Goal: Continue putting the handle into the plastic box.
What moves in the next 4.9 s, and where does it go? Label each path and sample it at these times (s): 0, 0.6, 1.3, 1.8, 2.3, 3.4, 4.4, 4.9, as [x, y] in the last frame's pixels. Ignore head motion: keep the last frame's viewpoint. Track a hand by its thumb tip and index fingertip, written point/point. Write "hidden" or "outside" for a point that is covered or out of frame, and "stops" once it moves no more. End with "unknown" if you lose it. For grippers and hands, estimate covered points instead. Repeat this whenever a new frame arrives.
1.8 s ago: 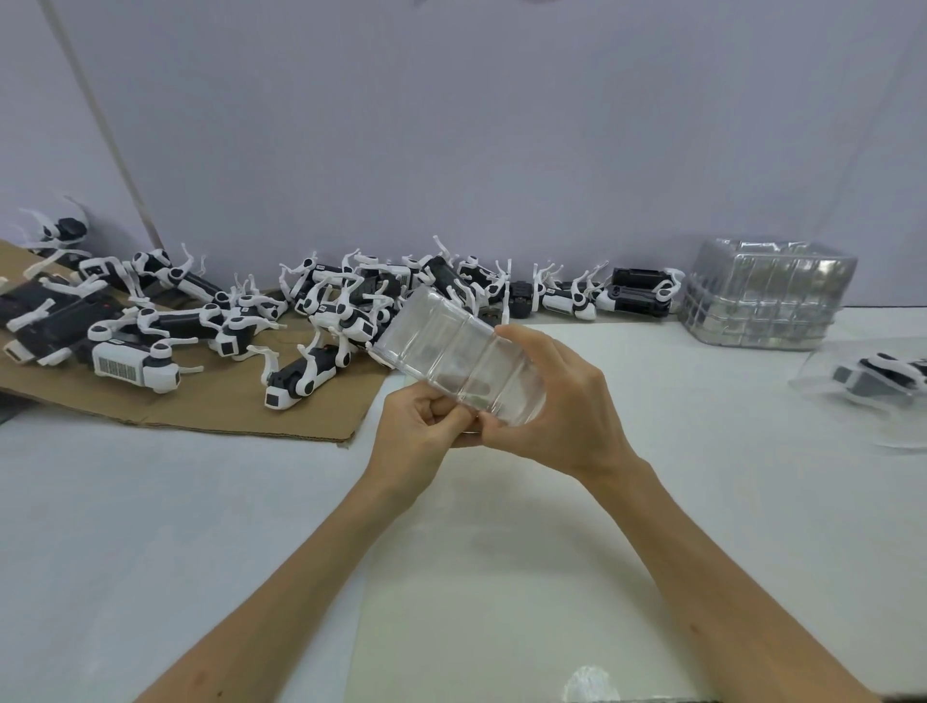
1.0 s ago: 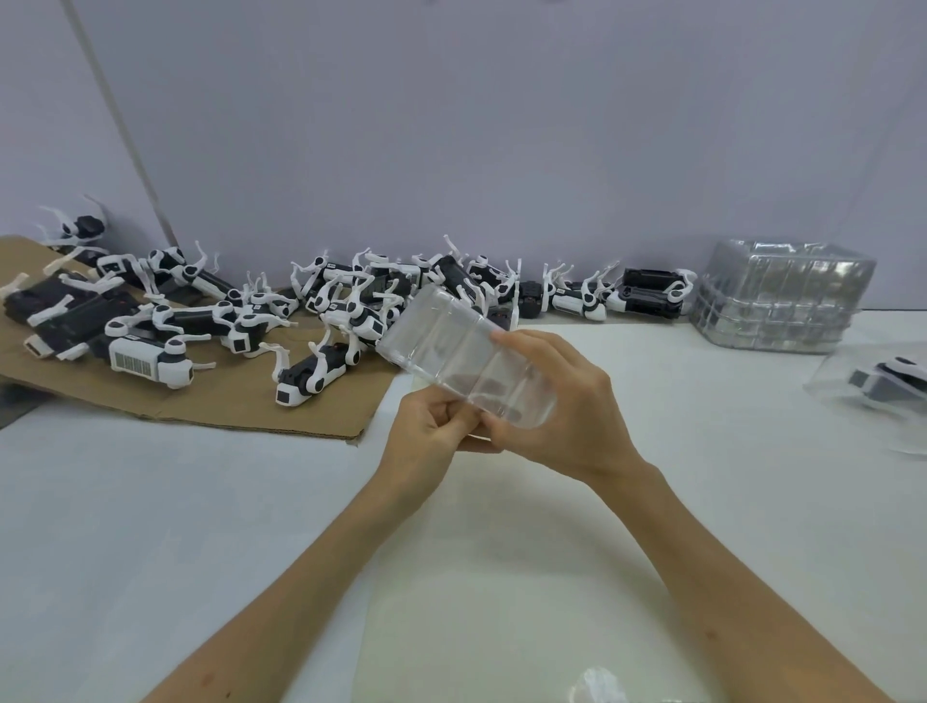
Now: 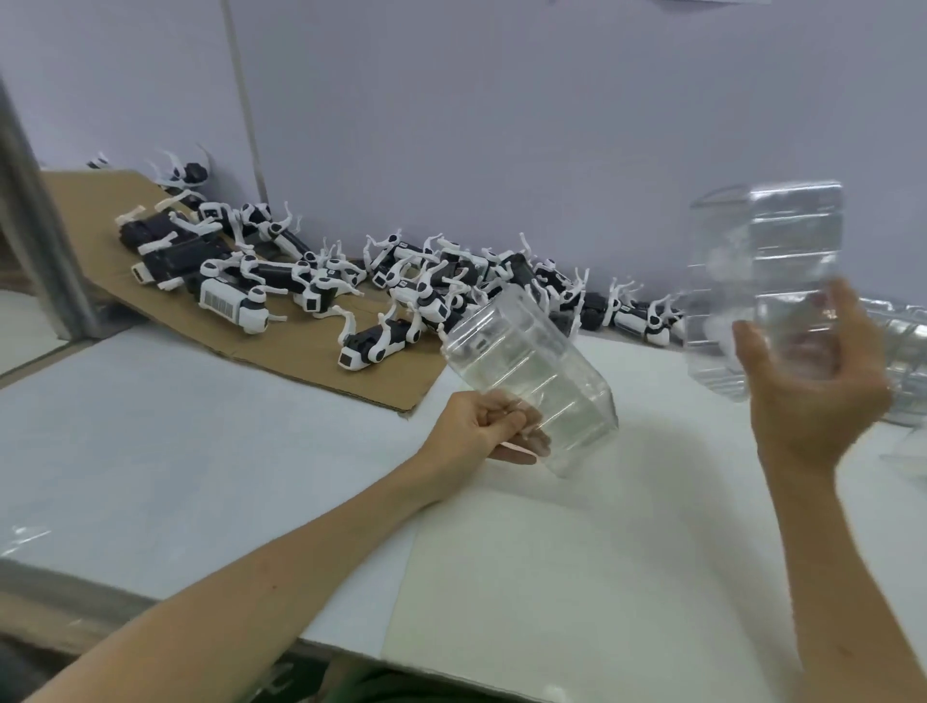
clear plastic tray stack: [765, 287] [688, 395] [720, 366] stops
clear plastic tray: hidden hidden hidden hidden hidden hidden [765, 275] [642, 364]
nested clear plastic trays: [530, 380] [527, 368] [547, 381] [545, 377] [543, 348] [541, 353] [505, 357] [509, 335]
left hand: [516, 418]/[531, 424] [523, 389]/[530, 395] [537, 400]/[544, 406] [541, 398]/[557, 398] [533, 391]/[553, 386] [524, 401]/[534, 401] [474, 349]/[492, 355] [466, 336]/[482, 341]
right hand: [741, 316]/[828, 281] [644, 417]/[651, 369] [660, 386]/[650, 384] [601, 375]/[595, 370] [565, 378]/[573, 391] [532, 400]/[577, 418] [740, 362]/[778, 327] [621, 398]/[629, 352]

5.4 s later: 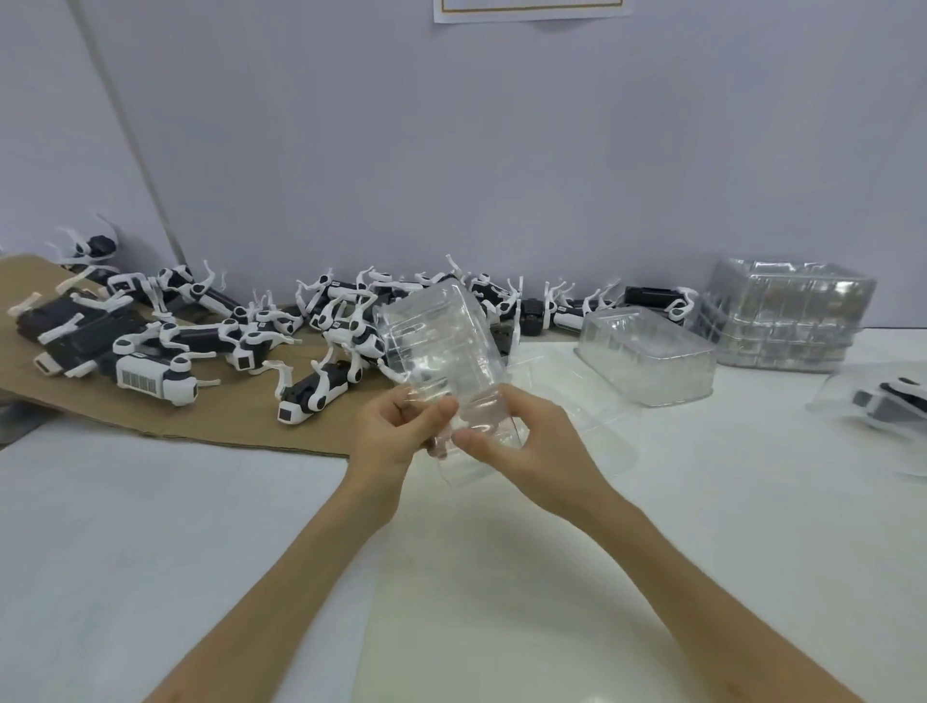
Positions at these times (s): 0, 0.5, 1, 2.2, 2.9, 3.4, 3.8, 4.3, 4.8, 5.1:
clear plastic tray: [572, 413] [572, 413] [572, 413] [526, 456] [488, 464] [471, 462] [482, 482] [490, 488] stops
nested clear plastic trays: [446, 374] [612, 226] [649, 327] stops
black and white robot dog toy: [494, 344] [494, 344] [494, 344] [494, 344] [494, 344] [494, 344] [485, 359] [484, 318] [432, 361] [436, 376]
left hand: [469, 402]/[445, 419] [458, 413]/[468, 433] [472, 427]/[480, 449] [420, 400]/[441, 412] [431, 432]/[442, 388] [411, 423]/[426, 392] [429, 427]/[444, 399] [446, 394]/[420, 361] [429, 367]/[419, 350] [415, 361]/[421, 351]
right hand: [451, 432]/[461, 420] [586, 309]/[610, 304] [652, 347]/[664, 316] [546, 402]/[537, 400] [524, 409]/[505, 397] [489, 373]/[491, 359] [474, 368]/[478, 374] [506, 260]/[494, 280] [467, 322]/[447, 300] [475, 429]/[490, 373]

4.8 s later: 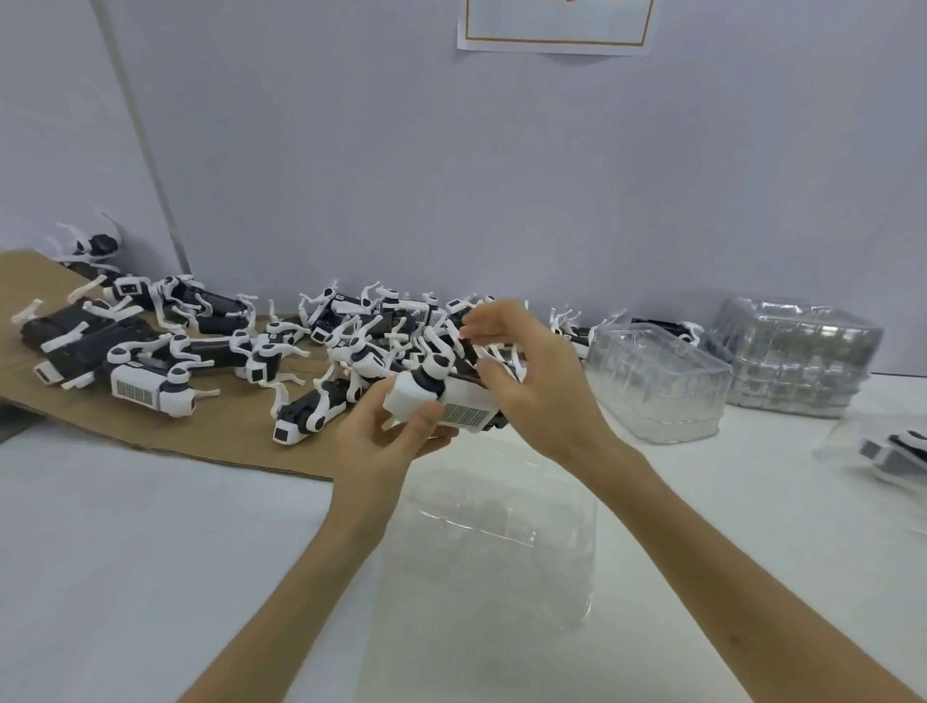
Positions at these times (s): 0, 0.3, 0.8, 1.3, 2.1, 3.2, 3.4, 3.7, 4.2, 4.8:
clear plastic tray: [495, 536] [495, 536] [495, 536] [500, 515] [502, 527] [507, 508] [499, 495] [498, 465] [506, 440] [475, 429]
black and white robot dog toy: [446, 396] [450, 413] [564, 343] [510, 440] [508, 482] [511, 485] [502, 471] [502, 449] [503, 434] [482, 420]
left hand: [442, 400]/[431, 380] [429, 396]/[434, 383] [435, 466]/[469, 434] [416, 457]/[453, 407] [453, 452]/[467, 445] [444, 452]/[433, 476] [431, 434]/[429, 418] [463, 436]/[438, 432] [481, 455]/[438, 413] [462, 439]/[407, 396]
right hand: [483, 356]/[464, 333] [484, 466]/[503, 410] [591, 392]/[586, 373] [572, 421]/[551, 438] [533, 469]/[504, 453] [566, 428]/[573, 450] [560, 413]/[545, 437] [539, 430]/[547, 377] [550, 429]/[567, 376] [556, 444]/[529, 401]

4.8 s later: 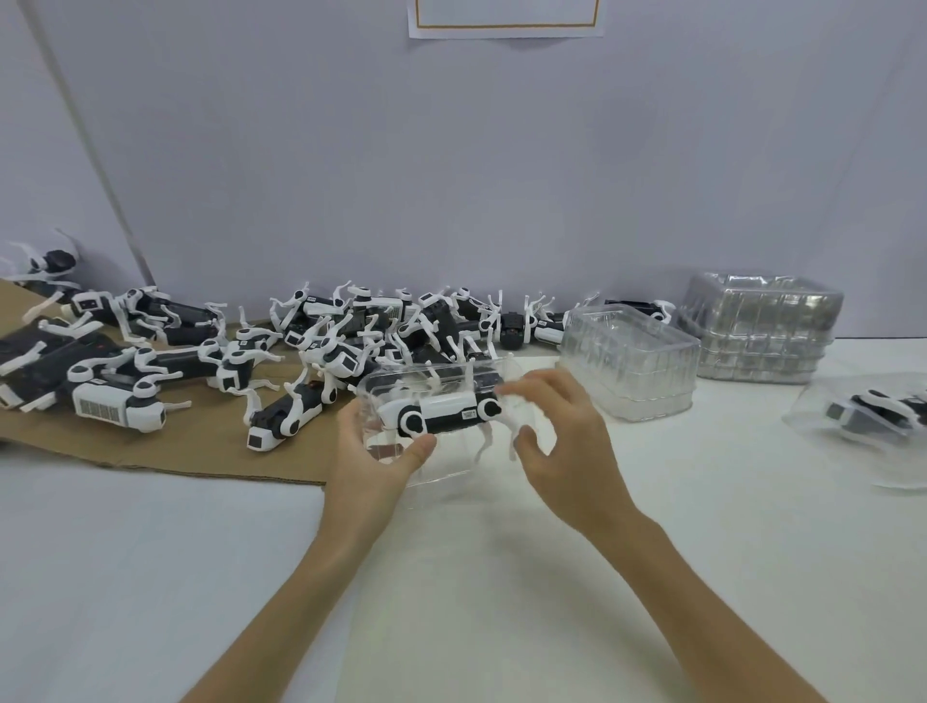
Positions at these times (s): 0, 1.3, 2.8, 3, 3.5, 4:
clear plastic tray: [442, 420] [465, 422] [698, 454] [755, 450] [865, 442] outside
black and white robot dog toy: [448, 410] [470, 417] [680, 425] [735, 423] [843, 414] outside
left hand: [434, 431]/[377, 393] [454, 443]/[382, 383] [485, 521]/[499, 483] stops
right hand: [527, 429]/[497, 388] [475, 486]/[443, 437] [546, 415]/[582, 396] [610, 401]/[629, 392] [694, 423]/[705, 416] [616, 379]/[622, 346]

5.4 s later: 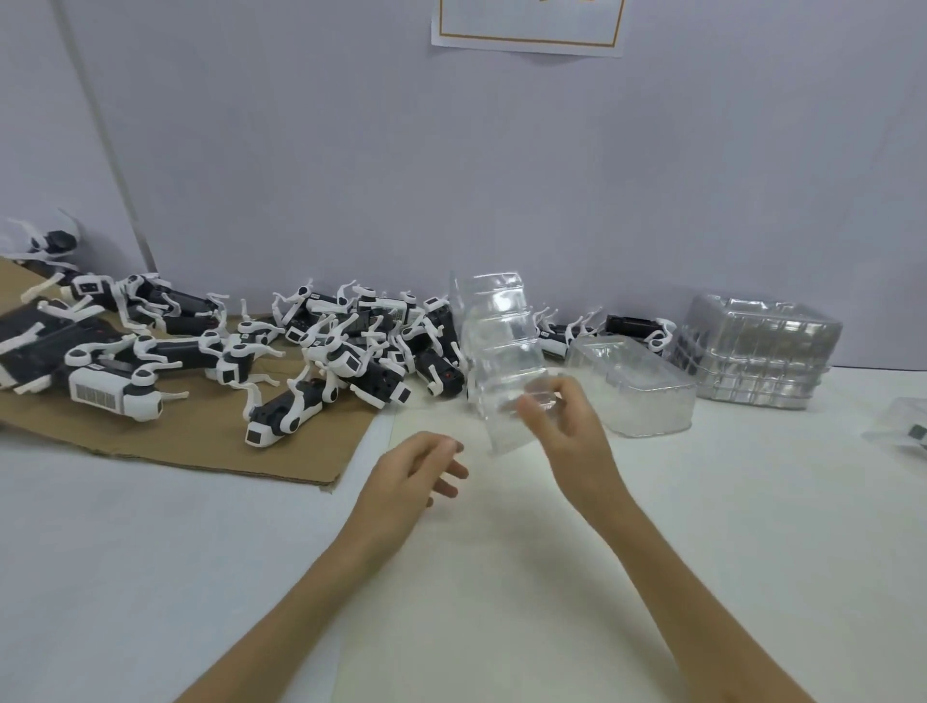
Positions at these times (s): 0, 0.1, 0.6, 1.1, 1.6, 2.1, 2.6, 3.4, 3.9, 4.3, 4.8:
nested clear plastic trays: [501, 359] [466, 386] [448, 397] [440, 394] [456, 391] [477, 393] [527, 374] [644, 339] [635, 352] stops
clear plastic tray: hidden hidden hidden hidden hidden hidden [498, 423] [471, 465] [487, 485] [510, 509] [509, 524]
left hand: [448, 440]/[464, 450] [435, 428]/[451, 430] [443, 449]/[458, 442] [451, 448]/[445, 453] [463, 429]/[474, 427] [476, 441]/[489, 438] [469, 449]/[481, 464] [416, 444]/[423, 429] [419, 452]/[409, 400] [415, 451]/[431, 438] [444, 495]/[466, 425]
right hand: [515, 399]/[523, 392] [486, 433]/[500, 420] [459, 455]/[467, 447] [460, 456]/[472, 446] [501, 412]/[499, 394] [527, 393]/[520, 377] [576, 374]/[579, 356] [645, 369]/[648, 324] [585, 414]/[572, 383] [539, 456]/[526, 401] [545, 412]/[536, 397]

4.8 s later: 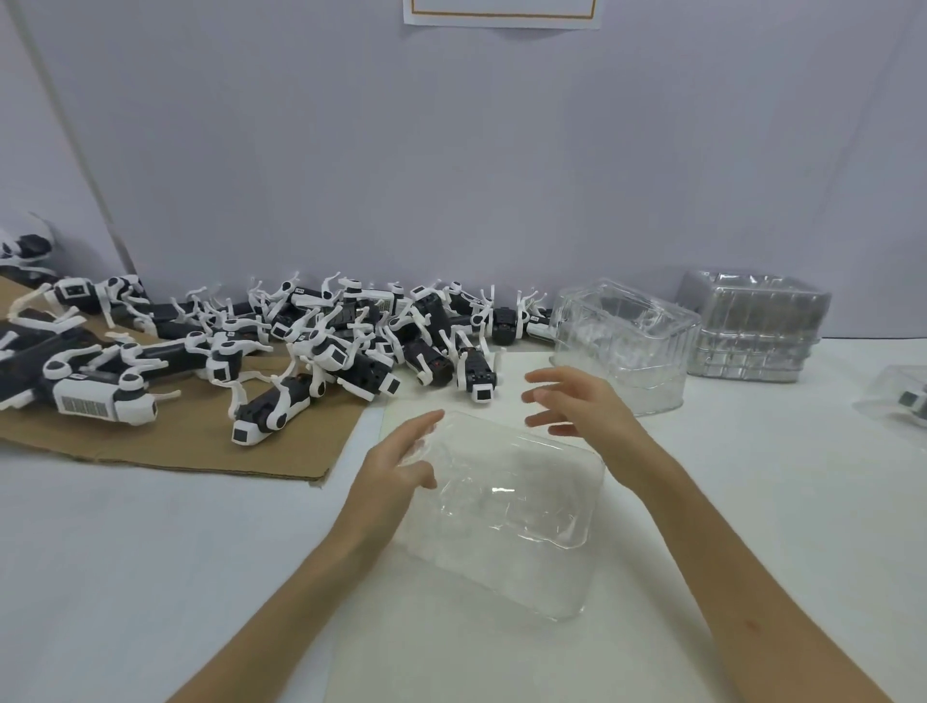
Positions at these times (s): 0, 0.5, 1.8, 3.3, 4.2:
clear plastic tray: [500, 510] [483, 471] [498, 462] [491, 471] [853, 423]
black and white robot dog toy: [478, 373] [478, 371] [594, 336] [470, 435] [824, 398]
left hand: [433, 484]/[454, 413] [417, 458]/[433, 410] [440, 456]/[454, 404] [433, 428]/[441, 396] [408, 418]/[435, 404]
right hand: [534, 396]/[525, 381] [474, 404]/[475, 353] [605, 343]/[614, 325] [461, 441]/[452, 383] [696, 407]/[683, 359]

